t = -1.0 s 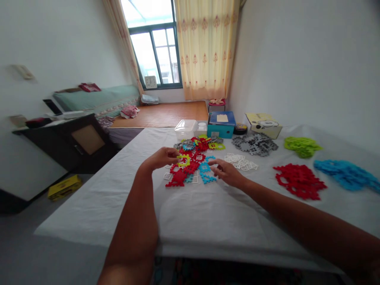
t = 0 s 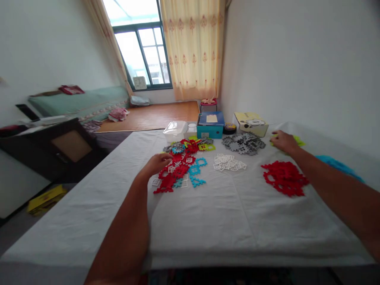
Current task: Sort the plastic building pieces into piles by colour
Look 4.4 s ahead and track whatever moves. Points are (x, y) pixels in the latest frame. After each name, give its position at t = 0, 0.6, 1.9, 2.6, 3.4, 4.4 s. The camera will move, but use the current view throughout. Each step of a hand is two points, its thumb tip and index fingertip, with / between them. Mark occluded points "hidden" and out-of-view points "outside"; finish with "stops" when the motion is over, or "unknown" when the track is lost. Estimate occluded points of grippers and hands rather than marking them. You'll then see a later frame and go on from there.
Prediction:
left hand: (173, 162)/(173, 161) (180, 173)/(177, 169) (185, 162)/(186, 165) (177, 151)/(179, 150) (172, 164)/(172, 164) (169, 174)/(168, 170)
right hand: (262, 140)/(260, 138) (201, 175)/(198, 173) (206, 174)/(202, 167) (270, 155)/(269, 154) (175, 182)/(171, 180) (267, 160)/(262, 154)

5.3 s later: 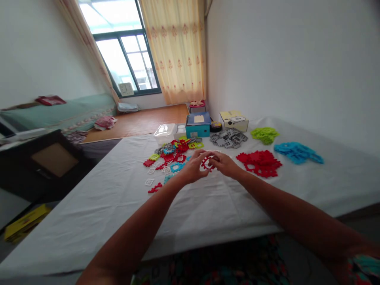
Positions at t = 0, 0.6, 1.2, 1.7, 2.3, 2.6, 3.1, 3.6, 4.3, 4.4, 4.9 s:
red open frame piece: (207, 163) (242, 158) hidden hidden hidden hidden hidden hidden hidden hidden hidden
red plastic tile: hidden hidden (172, 153) (241, 146) hidden hidden hidden hidden hidden hidden hidden
red plastic tile: hidden hidden hidden hidden (169, 160) (169, 160) (199, 160) hidden hidden hidden hidden
left hand: (209, 171)/(213, 154) (164, 158)/(166, 155) (171, 157)/(172, 160) (176, 162)/(179, 158) (170, 161)/(170, 160) (170, 163)/(171, 158) (196, 168)/(199, 157) (163, 157)/(166, 153) (169, 159)/(172, 156) (178, 160)/(179, 157) (175, 161)/(175, 150)
right hand: (210, 160)/(207, 156) (247, 146)/(246, 145) (199, 162)/(195, 158) (242, 140)/(242, 140) (233, 146)/(231, 143) (226, 149)/(222, 147) (202, 160)/(199, 153) (257, 147)/(257, 149) (236, 154)/(237, 148) (232, 149)/(232, 145) (225, 151)/(221, 150)

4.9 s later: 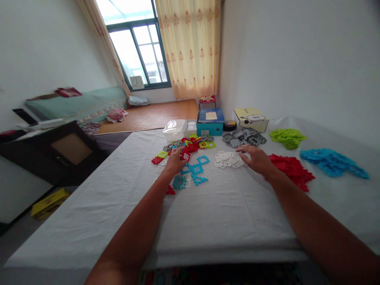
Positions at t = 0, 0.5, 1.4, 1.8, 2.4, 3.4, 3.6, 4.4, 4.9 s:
red square frame piece: (185, 157) (190, 156) (272, 153) hidden hidden hidden hidden hidden hidden
small red plastic piece: hidden hidden hidden (167, 169) (168, 159) hidden hidden hidden hidden
red plastic tile: (157, 160) (157, 160) (157, 160) (157, 160) (157, 160) (157, 160) (158, 160) (209, 170) (276, 150)
left hand: (184, 161)/(185, 149) (190, 162)/(193, 151) (177, 157)/(179, 153) (168, 165)/(168, 160) (164, 159)/(164, 151) (154, 158)/(156, 153) (158, 162)/(158, 156) (205, 173)/(206, 168) (180, 154)/(181, 150)
right hand: (241, 154)/(236, 152) (228, 158)/(223, 154) (275, 151)/(273, 150) (253, 149)/(253, 149) (241, 153)/(240, 153) (262, 148)/(260, 145) (249, 151)/(245, 147) (213, 173)/(208, 165) (280, 143)/(280, 146)

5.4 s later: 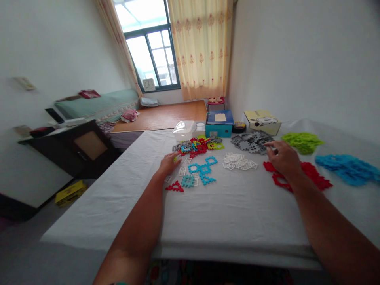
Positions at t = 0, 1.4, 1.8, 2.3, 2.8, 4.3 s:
red plastic tile: hidden (177, 151) (225, 164) hidden hidden hidden
lime green square piece: (177, 158) hidden (163, 163) stops
left hand: (178, 159)/(179, 154) (177, 155)/(178, 147) (219, 174)/(222, 159) (191, 160)/(195, 156) (184, 159)/(185, 157) (175, 183)/(179, 178)
right hand: (269, 149)/(265, 145) (247, 156)/(242, 154) (231, 165)/(226, 157) (285, 152)/(285, 149) (257, 153)/(252, 150) unknown

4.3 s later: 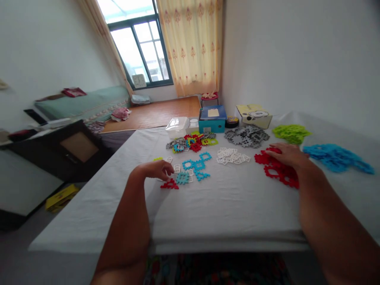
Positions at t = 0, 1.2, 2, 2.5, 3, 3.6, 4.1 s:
red triangle piece: (170, 184) (172, 158) (279, 144) hidden hidden hidden hidden
blue square frame: (205, 157) (205, 157) (205, 157) (205, 157) (206, 156) (204, 158) (337, 141)
bunch of blue frame pieces: (194, 165) (194, 165) (194, 165) (185, 158) stops
blue square lattice tile: (183, 178) (183, 178) (183, 178) (175, 168) hidden hidden hidden
lime green square piece: (156, 162) (156, 162) (156, 162) (156, 162) (176, 161) stops
left hand: (169, 182)/(173, 176) (174, 162)/(172, 157) (210, 177)/(214, 173) (178, 155)/(179, 153) (174, 152)/(175, 150) (169, 154)/(171, 153) (170, 154)/(171, 153)

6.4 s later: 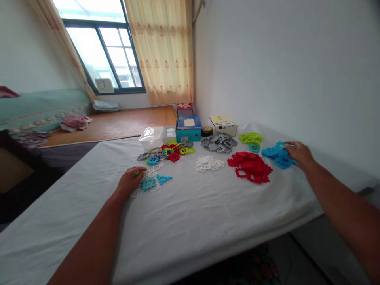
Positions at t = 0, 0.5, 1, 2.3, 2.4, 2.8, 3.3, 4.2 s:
lime green square piece: (137, 172) (136, 173) (136, 173) (143, 175) (141, 174) (145, 177) (159, 179) (159, 179)
small blue square piece: (254, 147) (253, 147) (260, 142) hidden hidden hidden hidden hidden
right hand: (283, 145)/(281, 144) (259, 151)/(250, 145) (261, 141)/(260, 140) (171, 176)/(170, 173) (172, 175)/(169, 172) (193, 159)/(193, 160) (173, 176)/(171, 173) (179, 164)/(178, 164)

